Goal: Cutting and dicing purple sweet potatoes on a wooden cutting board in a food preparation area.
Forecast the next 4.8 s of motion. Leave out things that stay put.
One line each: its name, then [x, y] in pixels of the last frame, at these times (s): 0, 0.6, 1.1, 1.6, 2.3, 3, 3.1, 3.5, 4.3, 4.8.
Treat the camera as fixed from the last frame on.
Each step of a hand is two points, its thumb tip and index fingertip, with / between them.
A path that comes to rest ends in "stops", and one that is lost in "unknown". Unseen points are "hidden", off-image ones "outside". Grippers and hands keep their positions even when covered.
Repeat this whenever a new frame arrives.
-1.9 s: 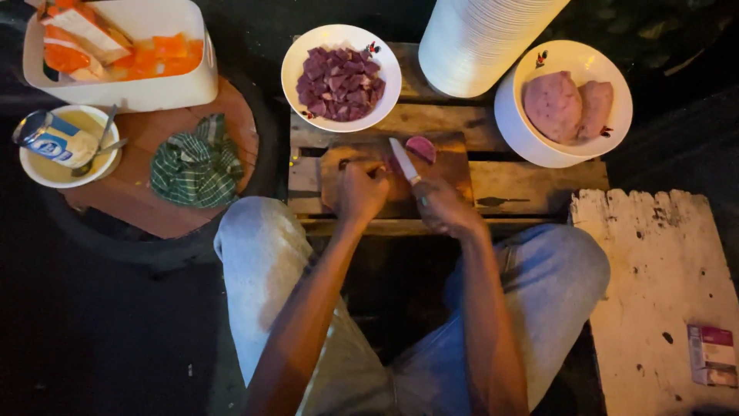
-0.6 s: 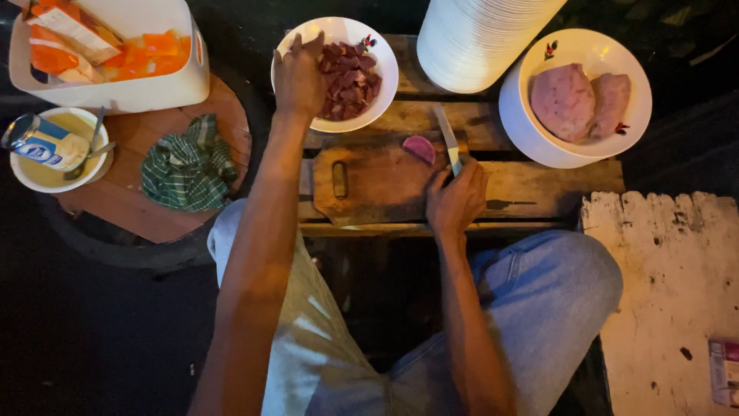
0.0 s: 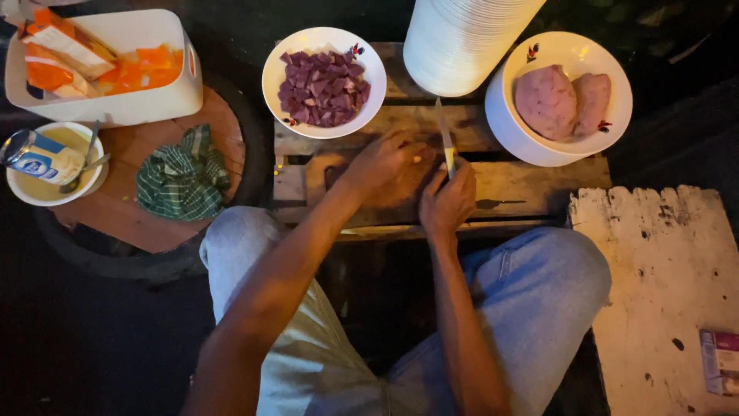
small kitchen knife: [447, 141] [423, 160] [404, 170] [406, 169] [402, 169] [404, 173] [405, 176] [397, 181] [390, 180] [390, 177]
half-round purple sweet potato slice: [423, 155] [409, 149] [401, 153] [400, 154] [397, 154] [394, 159] [390, 162] [383, 165] stops
left hand: [422, 161]/[432, 146] [408, 156]/[411, 142] [388, 160]/[392, 147] [391, 160]/[389, 148] [390, 159]/[390, 157] [386, 164]/[384, 148] [387, 167]/[383, 154] [378, 173]/[375, 156] [375, 163]/[369, 153] [373, 165]/[375, 156]
right hand: [447, 166]/[455, 161] [425, 183]/[430, 177] [409, 200]/[413, 196] [409, 191]/[418, 188] [405, 193]/[403, 200] [404, 196]/[405, 203] [408, 187]/[408, 210] [400, 205]/[402, 201] [395, 207]/[398, 200] [388, 210]/[389, 211]

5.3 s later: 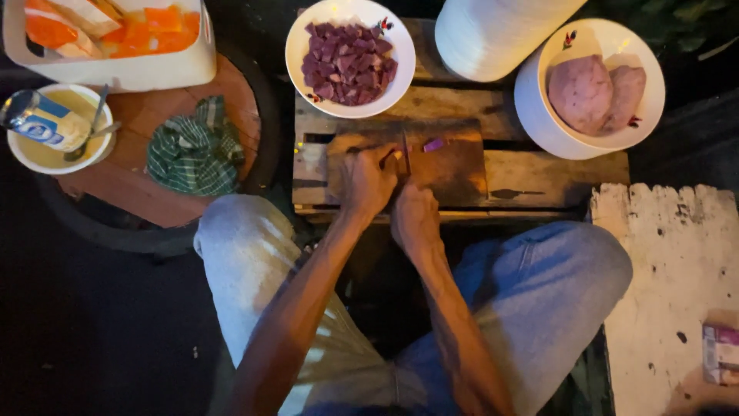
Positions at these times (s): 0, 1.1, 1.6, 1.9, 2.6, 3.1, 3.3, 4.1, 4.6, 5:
small kitchen knife: [408, 164] [411, 170] [406, 167] [409, 167] [401, 164] [437, 170] [461, 160] [472, 140] [473, 142] [475, 151]
half-round purple sweet potato slice: [402, 151] [401, 152] [402, 150] [406, 149] [403, 148] [406, 149] [407, 147] [417, 148] [414, 149] [409, 155]
left hand: [395, 152]/[395, 142] [395, 153]/[389, 137] [398, 155]/[391, 142] [400, 154]/[393, 140] [392, 156]/[387, 143] [389, 147]/[380, 143] [393, 152]/[386, 142] [405, 170]/[418, 130] [409, 159]/[418, 128] [412, 176]/[409, 140]
right hand: [411, 187]/[401, 209] [416, 199]/[419, 195] [412, 199]/[407, 201] [412, 201]/[405, 208] [406, 200]/[409, 197] [442, 192]/[438, 211] [455, 185]/[457, 199] [463, 173]/[476, 153] [464, 172]/[476, 157] [471, 172]/[474, 165]

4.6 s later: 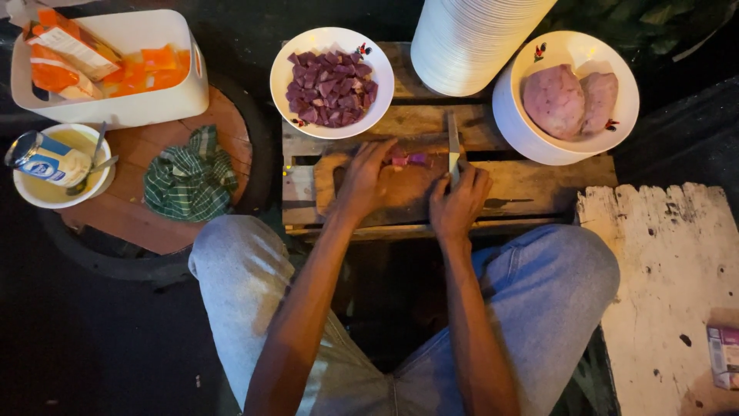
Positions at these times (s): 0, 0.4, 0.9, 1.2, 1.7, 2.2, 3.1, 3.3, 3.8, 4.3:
small kitchen knife: [454, 149] [457, 157] [463, 140] [414, 162] [380, 184] [371, 180] [370, 168] stops
half-round purple sweet potato slice: [396, 159] [392, 165] [377, 162] [367, 164] [361, 164] [358, 163] [354, 162] [351, 155] stops
left hand: [393, 169]/[398, 139] [396, 186]/[391, 151] [370, 157]/[372, 150] [359, 158]/[363, 150] [358, 175]/[356, 155] [358, 167]/[358, 153] [355, 162]/[353, 158] stops
right hand: [447, 178]/[458, 163] [454, 178]/[457, 171] [462, 172]/[465, 171] [417, 193]/[424, 187] [387, 219]/[393, 203] [379, 212]/[380, 214] [376, 198]/[377, 209] [370, 196]/[370, 207] [380, 181]/[380, 200] [368, 200]/[369, 205]

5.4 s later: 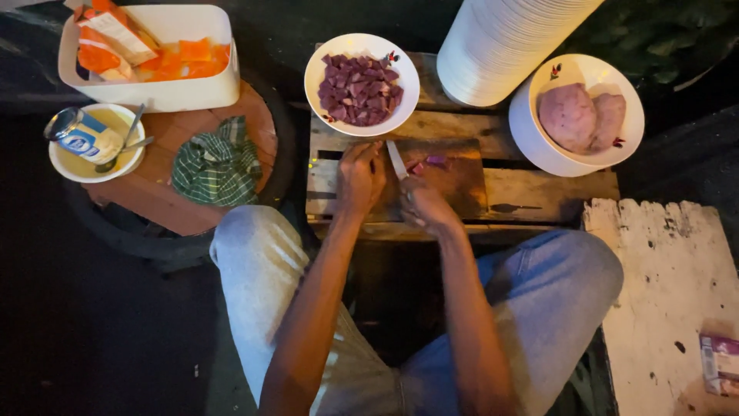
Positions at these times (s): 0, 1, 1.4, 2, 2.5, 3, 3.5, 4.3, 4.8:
small kitchen knife: [400, 168] [462, 158] [465, 160] [466, 163] [465, 162] [473, 161] [456, 175] [444, 174] [439, 179]
left hand: [377, 154]/[379, 144] [419, 161]/[413, 145] [422, 159]/[419, 156] [414, 143]/[411, 133] [394, 117]/[403, 96] [435, 166]/[435, 163] [424, 168]/[420, 160] [424, 175]/[418, 167] [419, 170]/[419, 167]
right hand: [401, 186]/[401, 196] [461, 178]/[475, 176] [466, 180]/[483, 178] [469, 182]/[479, 180] [463, 182]/[480, 181] [475, 188]/[478, 188] [458, 192]/[457, 196] [446, 193]/[445, 197] [440, 201]/[439, 206]

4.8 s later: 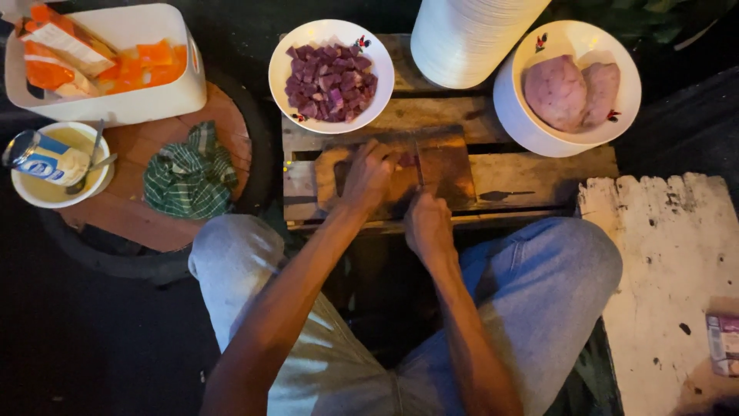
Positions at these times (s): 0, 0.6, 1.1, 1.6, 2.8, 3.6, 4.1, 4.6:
small kitchen knife: [419, 173] [417, 181] [442, 159] [435, 134] [404, 166] [397, 168] [408, 163] [395, 171]
purple sweet potato end chunk: [406, 161] [407, 161] [399, 158] [397, 157] [391, 153] [386, 154] stops
left hand: [396, 165]/[397, 161] [404, 168]/[400, 159] [398, 170]/[396, 148] [388, 153]/[393, 134] [386, 160]/[391, 146] [380, 159]/[382, 150] [380, 163]/[382, 153] [381, 166]/[382, 158]
right hand: [421, 199]/[421, 203] [417, 208]/[416, 213] [451, 184]/[454, 175] [434, 160]/[443, 154] [409, 210]/[414, 204] [405, 207]/[406, 213] [410, 188]/[417, 204] [400, 203]/[406, 198]

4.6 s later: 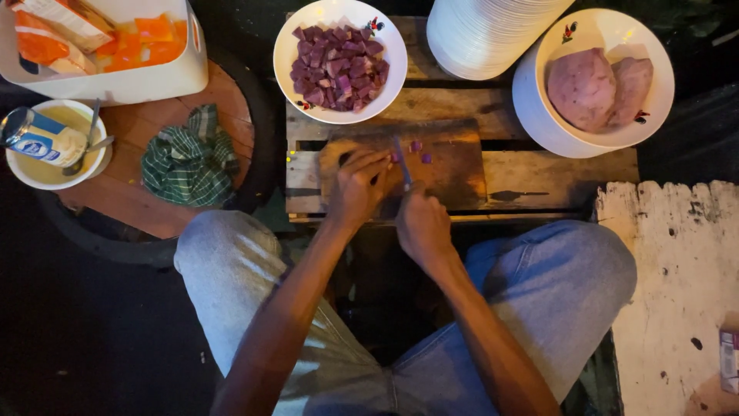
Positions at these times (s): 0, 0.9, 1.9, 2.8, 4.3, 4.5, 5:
small kitchen knife: [404, 171] [396, 172] [455, 162] [454, 158] [464, 155] [463, 155] [471, 157]
left hand: [390, 166]/[392, 158] [379, 160]/[376, 146] [440, 163]/[433, 143] [418, 97]/[406, 114] [300, 71]/[310, 57] [305, 59]/[305, 66] [325, 84]/[340, 66]
right hand: [408, 205]/[414, 200] [394, 207]/[399, 216] [459, 177]/[475, 178] [468, 175]/[479, 160] [460, 180]/[476, 164] [460, 178]/[479, 166] [465, 175]/[481, 170]

